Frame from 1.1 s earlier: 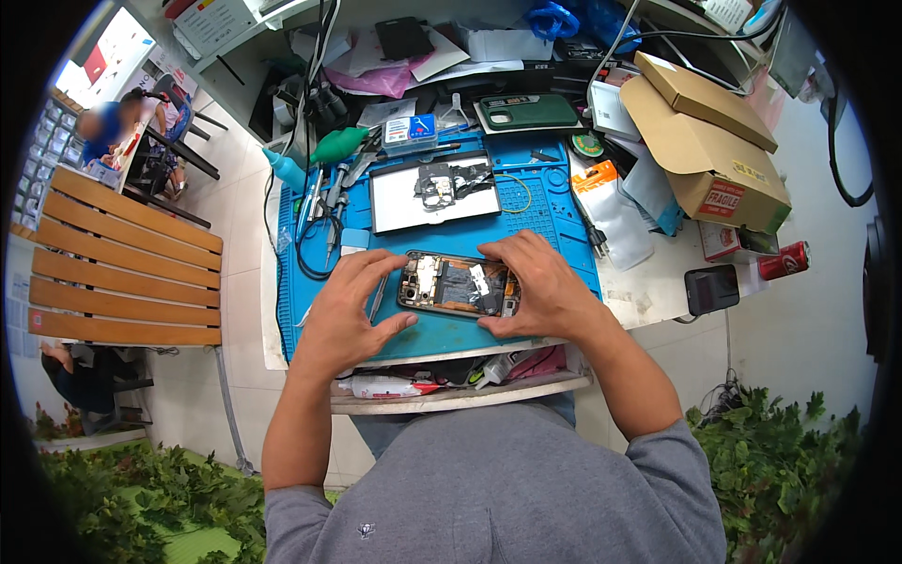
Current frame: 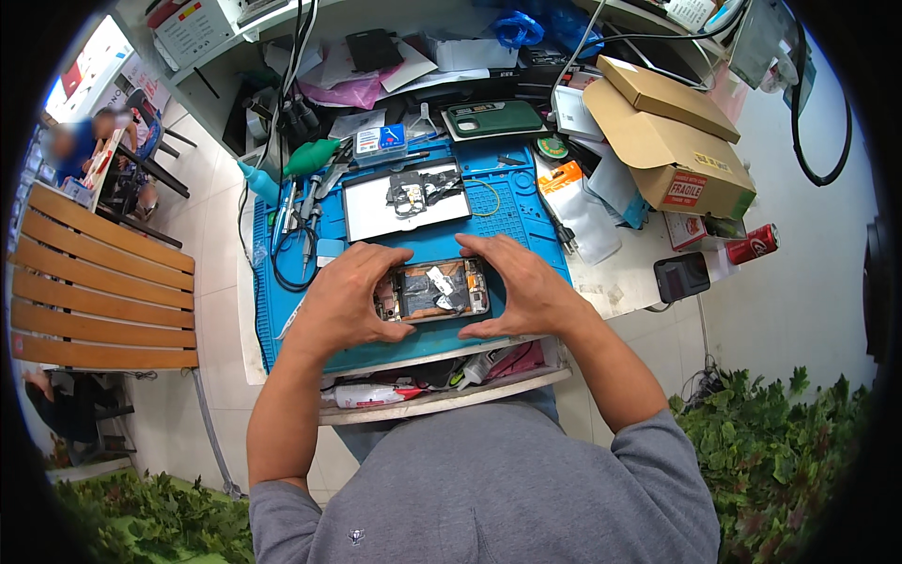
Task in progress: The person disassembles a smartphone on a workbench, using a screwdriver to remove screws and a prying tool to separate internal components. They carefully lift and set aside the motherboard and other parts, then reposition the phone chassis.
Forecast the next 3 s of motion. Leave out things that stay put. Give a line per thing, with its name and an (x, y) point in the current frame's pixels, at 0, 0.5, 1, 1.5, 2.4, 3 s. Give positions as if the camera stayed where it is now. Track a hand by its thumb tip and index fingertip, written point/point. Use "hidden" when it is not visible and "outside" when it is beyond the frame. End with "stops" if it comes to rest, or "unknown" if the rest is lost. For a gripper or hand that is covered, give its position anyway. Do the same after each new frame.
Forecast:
left hand: (402, 326)/(407, 253) (404, 337)/(416, 272) (403, 339)/(415, 275) (402, 340)/(415, 268) stops
right hand: (466, 329)/(461, 233) (482, 270)/(475, 261) (482, 280)/(483, 278) stops

